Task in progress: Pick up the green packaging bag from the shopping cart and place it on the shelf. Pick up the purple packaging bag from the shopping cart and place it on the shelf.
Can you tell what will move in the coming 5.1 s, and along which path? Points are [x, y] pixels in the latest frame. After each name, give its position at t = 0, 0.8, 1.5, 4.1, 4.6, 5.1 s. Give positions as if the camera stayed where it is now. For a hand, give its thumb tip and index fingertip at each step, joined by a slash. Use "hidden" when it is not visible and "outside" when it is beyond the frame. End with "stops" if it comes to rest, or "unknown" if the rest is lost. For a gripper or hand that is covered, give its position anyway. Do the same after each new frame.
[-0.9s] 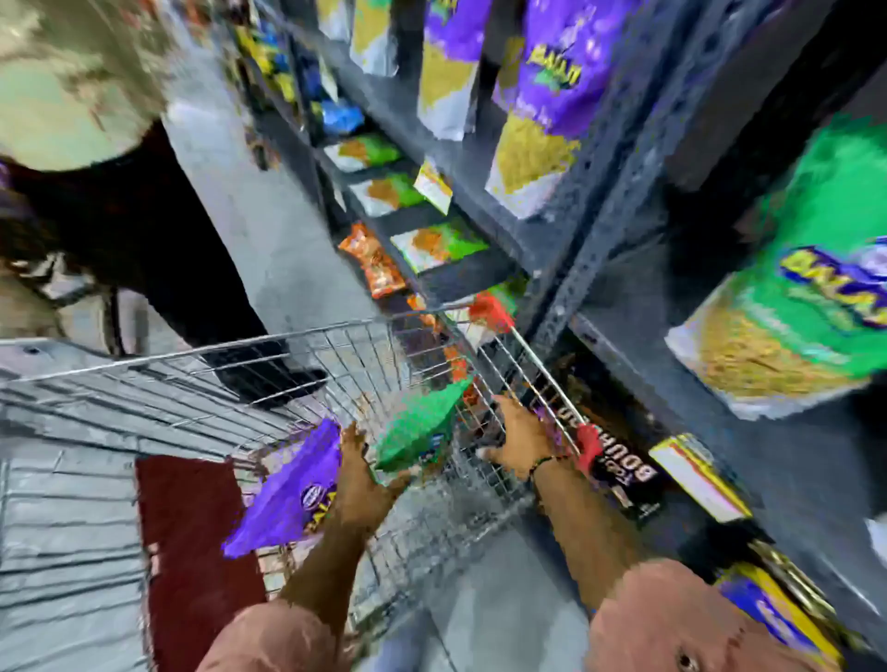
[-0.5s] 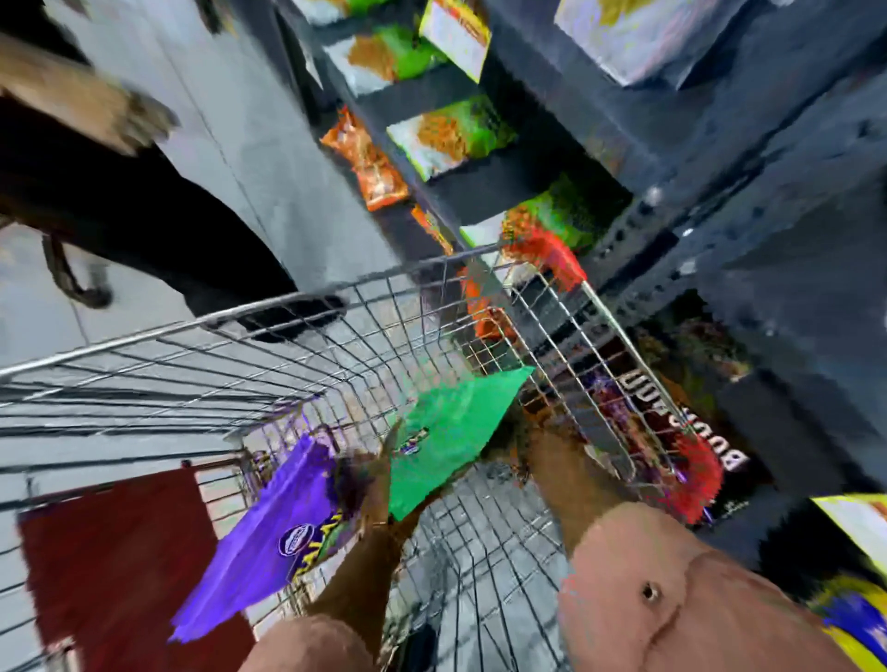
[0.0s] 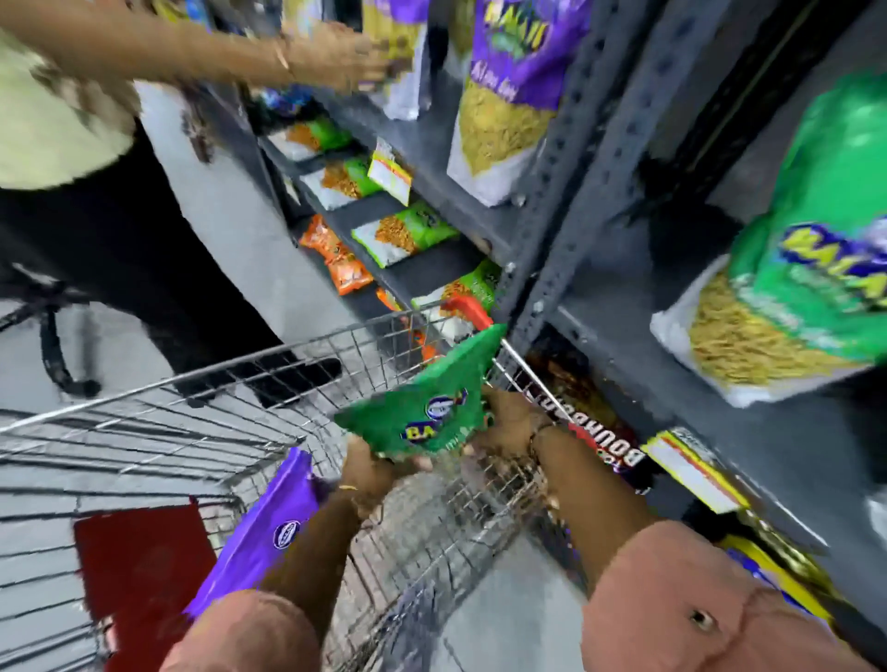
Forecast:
purple Balaji Aloo Sev bag: [266, 538] hidden hidden [327, 452] outside hidden

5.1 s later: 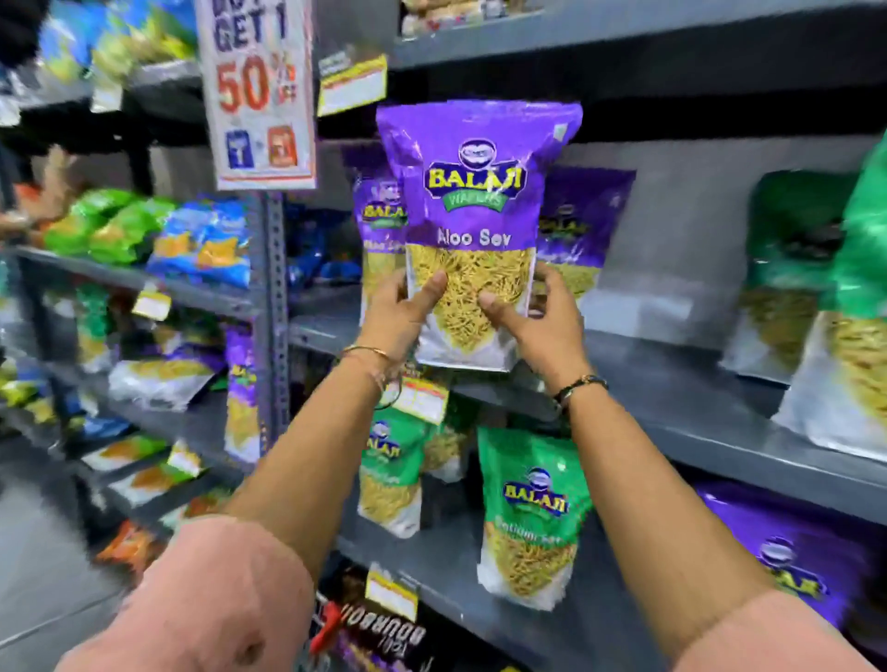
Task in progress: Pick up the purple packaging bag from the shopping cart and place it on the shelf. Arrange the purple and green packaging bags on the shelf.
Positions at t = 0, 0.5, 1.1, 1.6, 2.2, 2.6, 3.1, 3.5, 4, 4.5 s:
green Balaji Ratlami Sev bag: [856, 312] [856, 312] [856, 312] [856, 312] [856, 312] [856, 312] [856, 312] [856, 312] outside outside
purple Balaji Aloo Sev bag: [474, 233] [512, 264] [519, 259] [529, 260] [528, 258] [529, 259] [524, 258] [528, 264] stops
purple Balaji Aloo Sev bag: [380, 236] [380, 236] [398, 240] [403, 239] [407, 238] [409, 240] [405, 238] [403, 255] stops
left hand: [442, 278]/[449, 280] [483, 297]/[476, 308] [417, 313]/[360, 255] [415, 312]/[357, 257] [415, 313]/[356, 265] [415, 314]/[356, 265] [425, 296]/[360, 250] [688, 298]/[618, 234] outside outside
right hand: [478, 299]/[512, 275] [504, 316]/[544, 295] [463, 332]/[546, 281] [476, 331]/[553, 278] [477, 332]/[553, 280] [477, 331]/[550, 280] [483, 316]/[566, 273] [787, 311]/outside outside outside

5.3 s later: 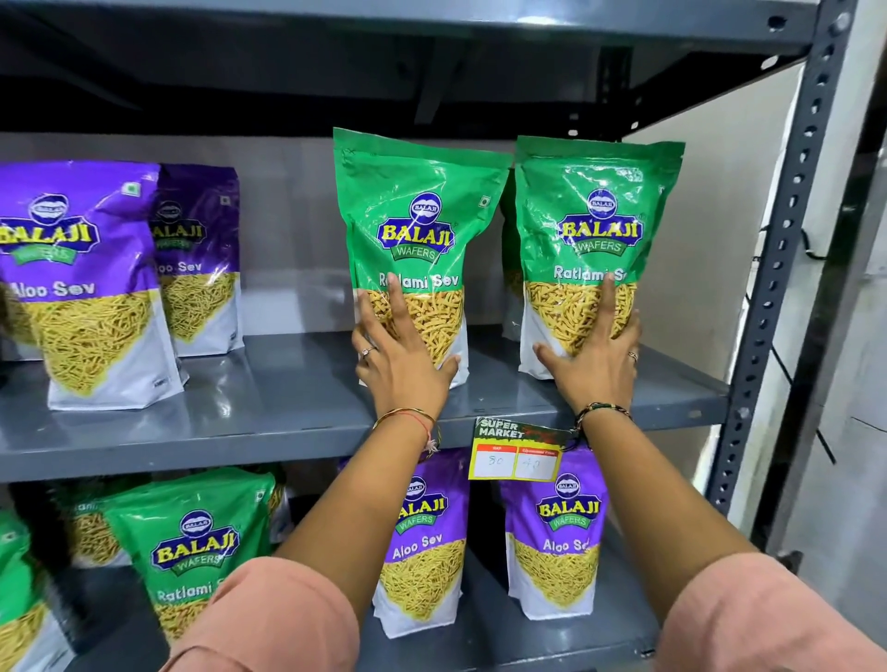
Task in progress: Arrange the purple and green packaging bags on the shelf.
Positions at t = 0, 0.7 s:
right hand: [540, 343]/[614, 274] [473, 219]/[471, 238]

